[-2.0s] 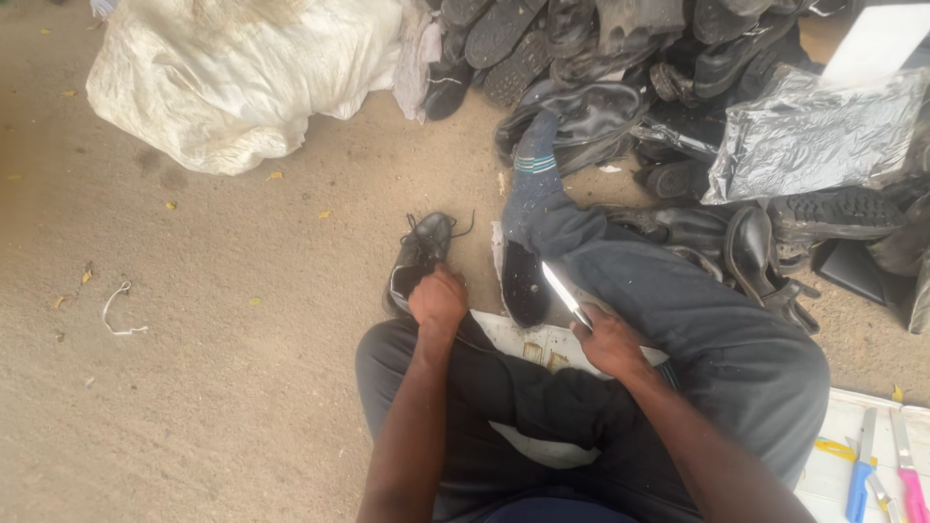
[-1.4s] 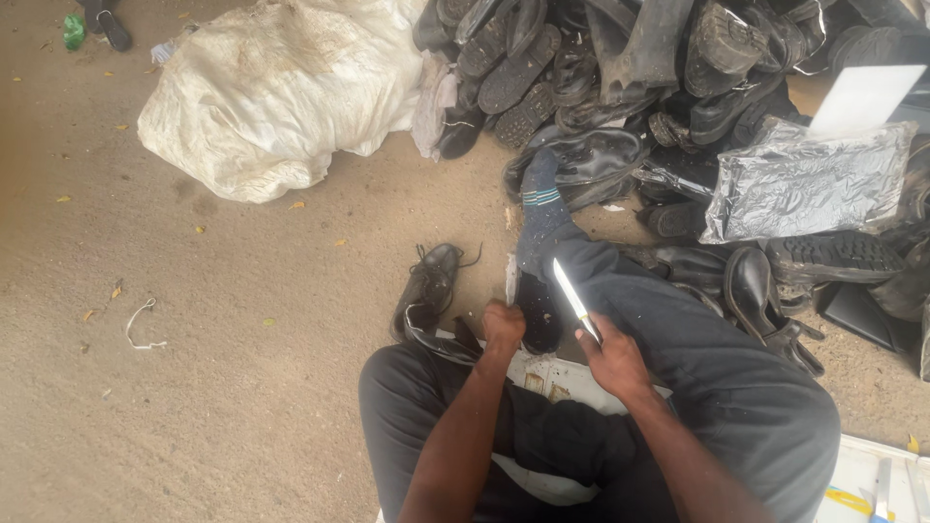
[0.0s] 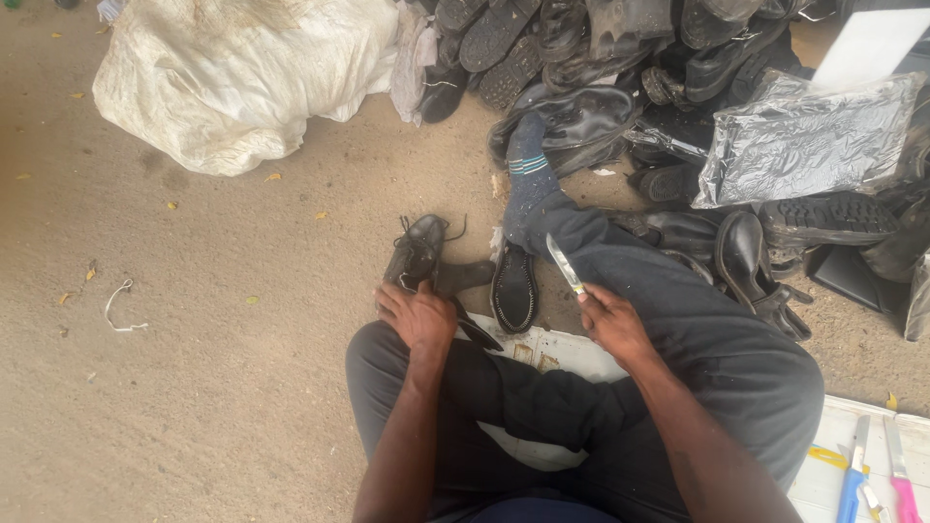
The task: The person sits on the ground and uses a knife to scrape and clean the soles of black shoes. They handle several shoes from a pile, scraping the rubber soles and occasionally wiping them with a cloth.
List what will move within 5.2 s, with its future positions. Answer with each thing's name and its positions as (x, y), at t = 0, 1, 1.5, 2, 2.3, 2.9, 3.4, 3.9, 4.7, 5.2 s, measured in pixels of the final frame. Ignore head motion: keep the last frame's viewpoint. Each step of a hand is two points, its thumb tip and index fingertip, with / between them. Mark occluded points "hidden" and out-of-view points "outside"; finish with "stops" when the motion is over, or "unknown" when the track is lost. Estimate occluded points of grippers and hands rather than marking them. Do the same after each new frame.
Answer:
knife with yellow-white handle: (571, 278) (784, 308) (813, 308) (636, 296) (620, 325) (598, 346) (554, 355) (514, 332) (513, 342) (516, 342)
black shoe upper piece: (465, 298) (765, 278) hidden hidden hidden hidden hidden hidden hidden hidden
black shoe sole with white lining: (514, 288) (514, 288) (561, 310) (345, 130) hidden hidden hidden hidden hidden hidden
black lace-up shoe and its sole: (416, 253) (416, 253) (416, 253) (416, 253) (458, 292) (517, 304) (517, 305) (503, 295) stops
left hand: (429, 296)/(426, 288) (550, 307)/(541, 282) (549, 312)/(547, 324) (322, 181)/(321, 173) (462, 325)/(432, 301) (497, 317)/(492, 305) (500, 339)/(496, 332) (496, 328)/(491, 325) stops
right hand: (580, 298)/(576, 287) (715, 311)/(726, 306) (768, 305)/(774, 287) (628, 326)/(636, 309) (619, 353)/(628, 332) (600, 374)/(606, 354) (571, 383)/(568, 357) (531, 371)/(528, 336) (532, 384)/(528, 344) (534, 375)/(530, 342)

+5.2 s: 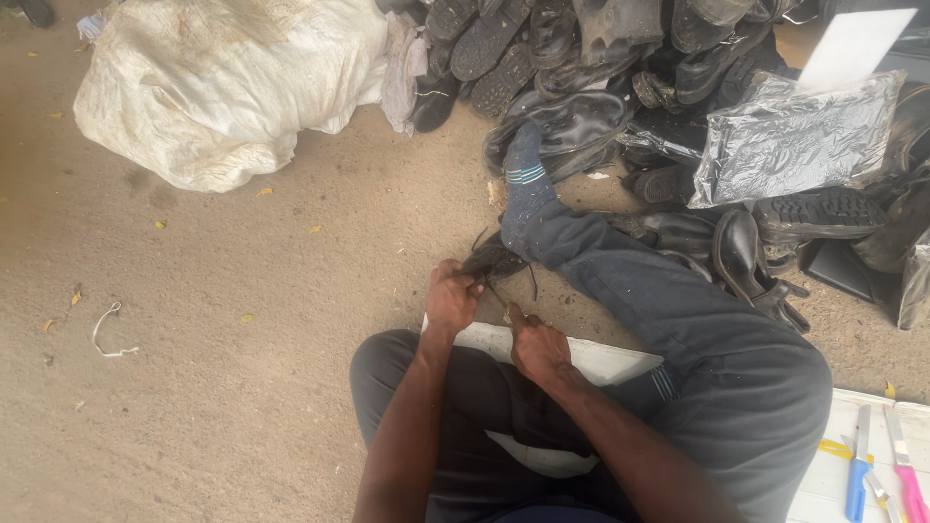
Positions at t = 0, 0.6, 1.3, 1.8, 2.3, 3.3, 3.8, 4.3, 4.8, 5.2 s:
knife with yellow-white handle: (503, 304) (501, 308) (504, 342) (541, 353) (545, 352) (564, 352) (562, 290) (850, 252) (710, 292) (676, 297)
black lace-up shoe and its sole: (491, 259) (495, 263) (505, 275) (525, 291) (531, 290) (537, 287) (545, 289) (545, 290) (559, 286) (563, 291)
left hand: (480, 288)/(475, 283) (486, 293)/(482, 287) (500, 294)/(494, 295) (540, 308)/(541, 309) (534, 302)/(538, 300) (534, 325)/(519, 332) (540, 334)/(530, 338) (537, 335)/(531, 318) (558, 325)/(556, 320) (573, 346)/(572, 339)
right hand: (522, 335)/(517, 303) (505, 329)/(499, 319) (504, 368)/(503, 349) (537, 375)/(546, 353) (542, 370)/(551, 349) (557, 373)/(562, 356) (557, 313)/(572, 305) (756, 296)/(780, 308) (697, 326)/(699, 308) (663, 327)/(660, 317)

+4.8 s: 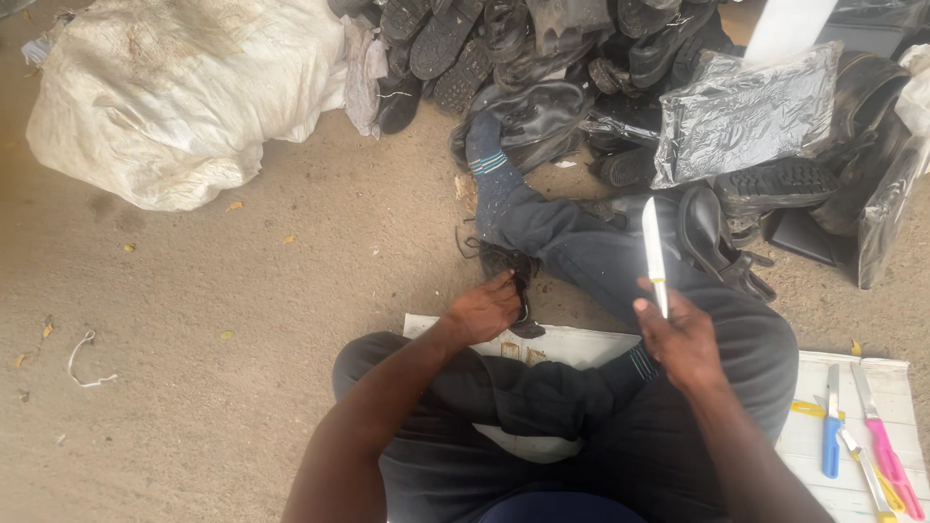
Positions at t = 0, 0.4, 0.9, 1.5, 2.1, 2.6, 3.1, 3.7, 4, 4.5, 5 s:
knife with yellow-white handle: (655, 264) (622, 273) (575, 294) (533, 295) (519, 300) (513, 316) (517, 306) (507, 298) (500, 295) (496, 308) (493, 355)
black lace-up shoe and its sole: (507, 273) (511, 277) (454, 259) (452, 265) (454, 270) (458, 275) (449, 303) (462, 308) stops
left hand: (505, 315)/(505, 310) (524, 335)/(523, 328) (510, 276)/(511, 259) (512, 266)/(506, 266) (513, 266)/(505, 267) (514, 262)/(509, 267) (490, 264)/(482, 274) (483, 267)/(476, 263) (476, 270)/(471, 266) (472, 271)/(472, 269) (459, 272)/(461, 269)
right hand: (644, 303)/(646, 283) (610, 307)/(609, 296) (592, 322)/(583, 319) (547, 309)/(541, 310) (529, 309)/(524, 320) (518, 323)/(508, 327) (525, 309)/(532, 313) (513, 307)/(519, 317) (500, 302)/(506, 310) (501, 319)/(505, 329) (504, 364)/(511, 378)

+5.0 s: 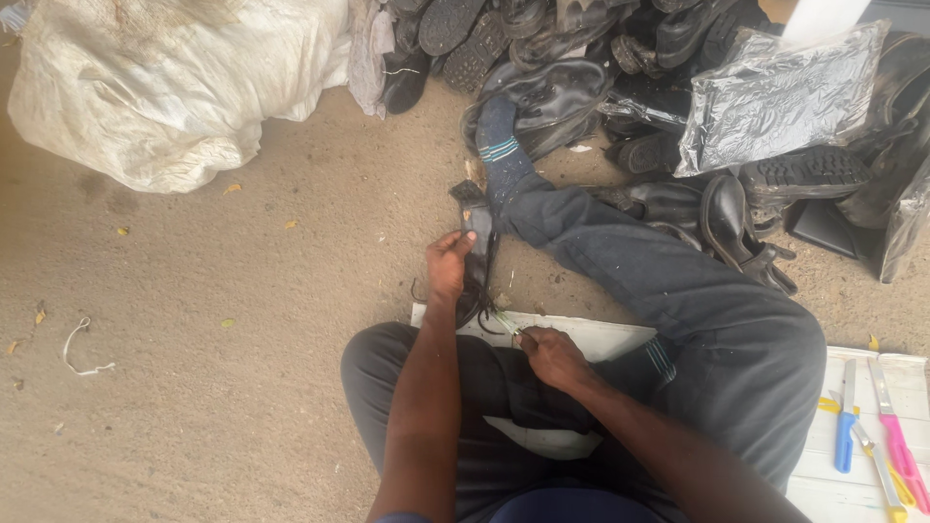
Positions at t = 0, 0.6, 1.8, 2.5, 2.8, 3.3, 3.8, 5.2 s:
knife with yellow-white handle: (507, 324) (520, 309) (536, 293) (529, 302) (532, 300) (529, 321) (520, 330) (503, 219)
black lace-up shoe and its sole: (474, 272) (483, 276) (503, 273) (503, 273) (505, 273) (505, 273) (510, 275) (507, 267)
left hand: (473, 235)/(474, 232) (473, 228)/(477, 230) (498, 235)/(494, 229) (484, 229)/(487, 230) (484, 229)/(488, 228) (479, 229)/(480, 227) (468, 231)/(469, 228) (488, 218)/(479, 225)
right hand: (519, 333)/(526, 348) (526, 312)/(534, 330) (543, 295)/(551, 314) (534, 309)/(539, 310) (538, 306)/(543, 312) (537, 332)/(540, 351) (523, 345)/(526, 361) (512, 232)/(517, 237)

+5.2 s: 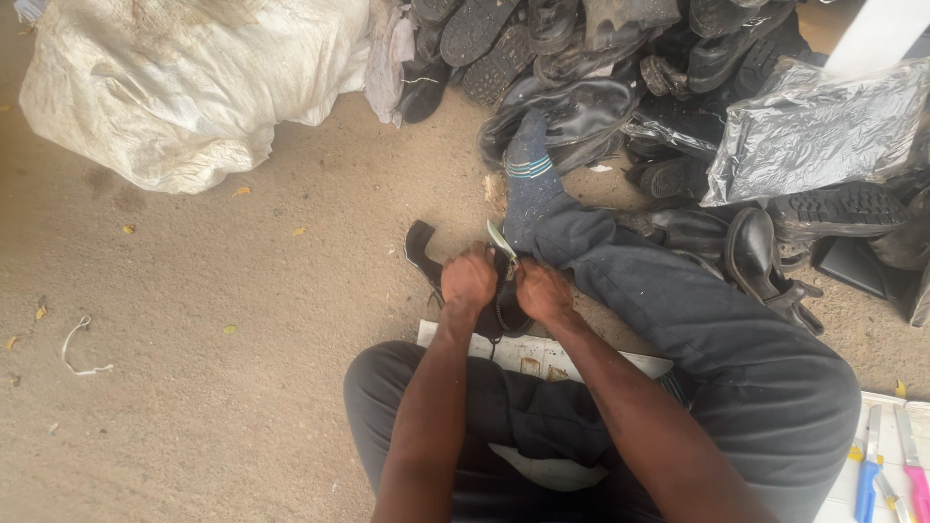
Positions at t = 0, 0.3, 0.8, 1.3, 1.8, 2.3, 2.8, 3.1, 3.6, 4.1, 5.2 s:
knife with yellow-white handle: (507, 250) (523, 277) (520, 310) (519, 348) (532, 381) (591, 393) (616, 335) (628, 339) (620, 330) (566, 340) (687, 274)
black lace-up shoe and its sole: (509, 298) (516, 292) (520, 296) (519, 299) (522, 316) (522, 316) (546, 327) (544, 344) outside hidden hidden
black shoe upper with trailing strip: (453, 283) (457, 284) (460, 310) (462, 324) (455, 369) (723, 217) hidden hidden hidden hidden hidden
silver foil packet: (817, 138) (817, 138) (817, 138) (817, 138) (817, 138) (817, 138) (817, 138) (817, 138) (817, 138) (825, 162) outside
left hand: (491, 249)/(482, 254) (491, 253)/(482, 261) (485, 267)/(476, 275) (469, 282)/(458, 291) (430, 334)/(423, 335) (693, 264)/(630, 203) (542, 327)/(513, 321) (532, 347)/(532, 358) (232, 113)/(233, 117) (826, 197)/(768, 172) unknown
right hand: (515, 264)/(521, 268) (530, 293)/(536, 297) (528, 325)/(533, 330) (530, 362)/(535, 362) (551, 396)/(554, 391) (598, 406)/(597, 396) (632, 368)/(621, 358) (643, 376)/(629, 360) (635, 366)/(623, 355) (586, 373)/(577, 366) (692, 305)/(680, 302)

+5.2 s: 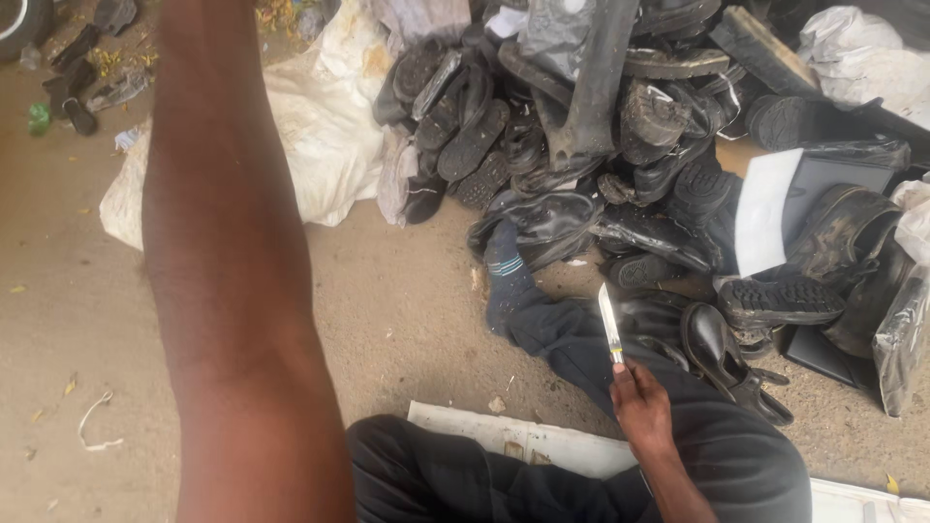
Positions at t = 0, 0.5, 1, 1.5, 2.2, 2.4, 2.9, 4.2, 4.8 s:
knife with yellow-white handle: (612, 334) (607, 341) (580, 344) (568, 345) (535, 399) (551, 393) (537, 383) (525, 395) (615, 367)
long grey angled plastic part: (593, 84) (593, 84) (593, 84) (615, 90) (438, 415) (419, 425) hidden hidden hidden
dusty black work shoe: hidden hidden hidden hidden (562, 182) (562, 182) (562, 182) (554, 228) (562, 301)
right hand: (615, 364)/(611, 363) (614, 374)/(607, 366) (590, 375)/(585, 374) (576, 373)/(570, 375) (553, 422)/(555, 416) (566, 421)/(569, 415) (546, 404)/(548, 399) (544, 426)/(545, 420) (617, 403)/(604, 397)

